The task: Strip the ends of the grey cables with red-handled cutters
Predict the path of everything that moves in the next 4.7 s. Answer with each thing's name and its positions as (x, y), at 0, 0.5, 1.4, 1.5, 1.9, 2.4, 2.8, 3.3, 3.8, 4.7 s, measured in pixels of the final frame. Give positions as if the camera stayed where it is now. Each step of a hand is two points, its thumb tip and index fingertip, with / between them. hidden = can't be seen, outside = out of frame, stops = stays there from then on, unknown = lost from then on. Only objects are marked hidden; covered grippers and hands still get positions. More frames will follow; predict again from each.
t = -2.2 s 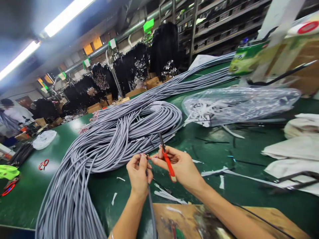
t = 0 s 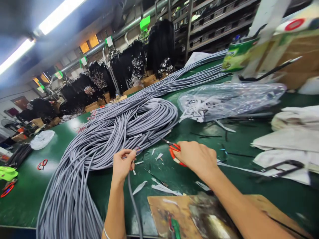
red-handled cutters: (175, 150) (199, 160) stops
grey cable: (132, 196) (144, 200) outside outside outside outside outside outside hidden hidden
grey cable: hidden hidden (135, 226) (151, 221) (178, 178) (141, 171) (148, 193) (133, 202) (134, 215) (144, 163)
left hand: (137, 150)/(136, 155) (143, 162)/(142, 162) (104, 236)/(112, 230) (119, 231)/(124, 217) (177, 185)/(174, 179) (135, 187)/(136, 186) (131, 203)/(137, 211) (70, 185)/(70, 168) (77, 175)/(79, 168) (150, 158)/(154, 158)
right hand: (177, 150)/(179, 155) (158, 171)/(156, 177) (150, 160)/(149, 159) (147, 165)/(147, 162) (161, 151)/(160, 152) (148, 156)/(148, 153) (149, 156)/(148, 156) (150, 160)/(148, 160) (144, 170)/(141, 170) (147, 151)/(155, 158)

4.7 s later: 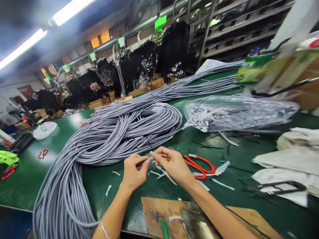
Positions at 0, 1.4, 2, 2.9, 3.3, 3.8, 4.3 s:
grey cable: (142, 163) (122, 183) (139, 163) (141, 154) (141, 154) (145, 157) (139, 159)
left hand: (148, 159)/(153, 160) (143, 157)/(147, 156) (145, 159)/(150, 157) (144, 152)/(146, 156) (142, 154)/(144, 154) (141, 158)/(147, 155) (142, 157)/(145, 155)
right hand: (147, 152)/(153, 159) (151, 155)/(149, 162) (151, 156)/(148, 161) (149, 153)/(147, 153) (152, 153)/(149, 155) (148, 157)/(147, 164) (147, 155)/(146, 156)

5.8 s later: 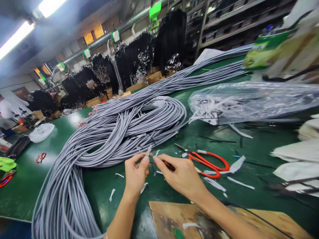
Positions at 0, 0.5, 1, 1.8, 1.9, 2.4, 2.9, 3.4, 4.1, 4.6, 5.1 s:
grey cable: (147, 155) (145, 162) (144, 156) (154, 161) (155, 161) (152, 163) (151, 178) (152, 179) (146, 176) (150, 185) (149, 161)
left hand: (152, 156)/(154, 156) (154, 158)/(156, 158) (146, 154)/(153, 162) (158, 161)/(158, 167) (160, 161)/(159, 168) (161, 161)/(160, 161) (154, 157)/(155, 164) (154, 156)/(154, 164) (153, 155)/(153, 166) (147, 152)/(147, 162) (156, 164)/(151, 155)
right hand: (154, 156)/(157, 169) (154, 157)/(155, 168) (165, 151)/(161, 154) (155, 155)/(156, 163) (158, 153)/(156, 159) (156, 156)/(147, 153) (155, 158)/(146, 155) (157, 157)/(149, 158) (157, 157)/(150, 160) (156, 157)/(150, 161) (158, 157)/(150, 152)

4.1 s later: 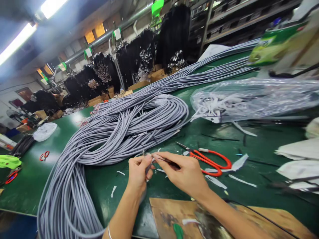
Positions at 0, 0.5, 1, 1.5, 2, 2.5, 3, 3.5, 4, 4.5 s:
grey cable: (147, 173) (150, 181) (150, 158) (155, 160) (152, 158) (152, 160) (157, 162) (152, 162) (148, 173) (152, 181)
left hand: (153, 153)/(155, 164) (148, 150)/(148, 159) (157, 161)/(152, 153) (162, 162)/(158, 163) (158, 158)/(156, 165) (156, 159)/(157, 161) (160, 159)/(159, 172) (155, 159)/(154, 170) (150, 155)/(155, 164) (162, 159)/(161, 168)
right hand: (158, 155)/(151, 157) (157, 154)/(151, 158) (159, 154)/(152, 150) (176, 146)/(169, 151) (155, 157)/(150, 144) (164, 155)/(154, 143) (158, 156)/(150, 147) (157, 157)/(156, 154) (160, 155)/(154, 156) (158, 159)/(151, 165)

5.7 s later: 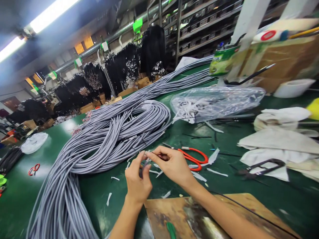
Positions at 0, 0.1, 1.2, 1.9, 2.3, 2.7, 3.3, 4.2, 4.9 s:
grey cable: (143, 166) (141, 162) (141, 161) (139, 157) (146, 160) (151, 161) (120, 195) (134, 159) (139, 158)
left hand: (150, 165)/(147, 155) (145, 161)/(147, 156) (138, 158)/(146, 163) (139, 160)/(143, 153) (145, 162)/(150, 156) (151, 166)/(158, 161) (149, 170)/(157, 168) (132, 152)/(132, 159) (140, 157)/(139, 157)
right hand: (145, 151)/(151, 161) (147, 152)/(148, 160) (141, 158)/(157, 174) (145, 160)/(153, 174) (145, 155)/(154, 169) (157, 145)/(161, 150) (154, 162)/(157, 169) (137, 179)/(153, 188) (142, 159)/(143, 166)

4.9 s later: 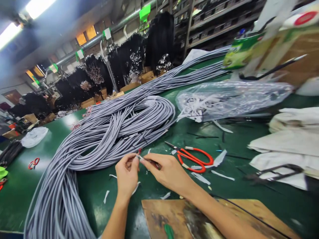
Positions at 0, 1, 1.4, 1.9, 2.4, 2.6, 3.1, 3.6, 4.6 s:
red-handled cutters: (192, 157) (150, 161) (151, 160) (151, 169) (146, 172) (146, 170) (145, 166) (154, 164) (153, 160)
grey cable: (138, 157) (128, 154) (130, 155) (130, 154) (126, 162) (127, 157) (130, 164) (133, 157) (138, 159)
left hand: (139, 156)/(138, 155) (130, 153)/(135, 157) (133, 153)/(138, 158) (134, 156)/(134, 155) (128, 158)/(132, 156) (130, 157)/(133, 156) (132, 159)/(134, 156) (138, 158)/(137, 159) (141, 154)/(140, 160)
right hand: (141, 159)/(142, 165) (147, 156)/(144, 151) (150, 155)/(145, 151) (149, 161)/(156, 170) (143, 167)/(156, 173) (139, 170)/(154, 173) (143, 159)/(143, 155) (144, 154)/(157, 166) (139, 159)/(150, 157)

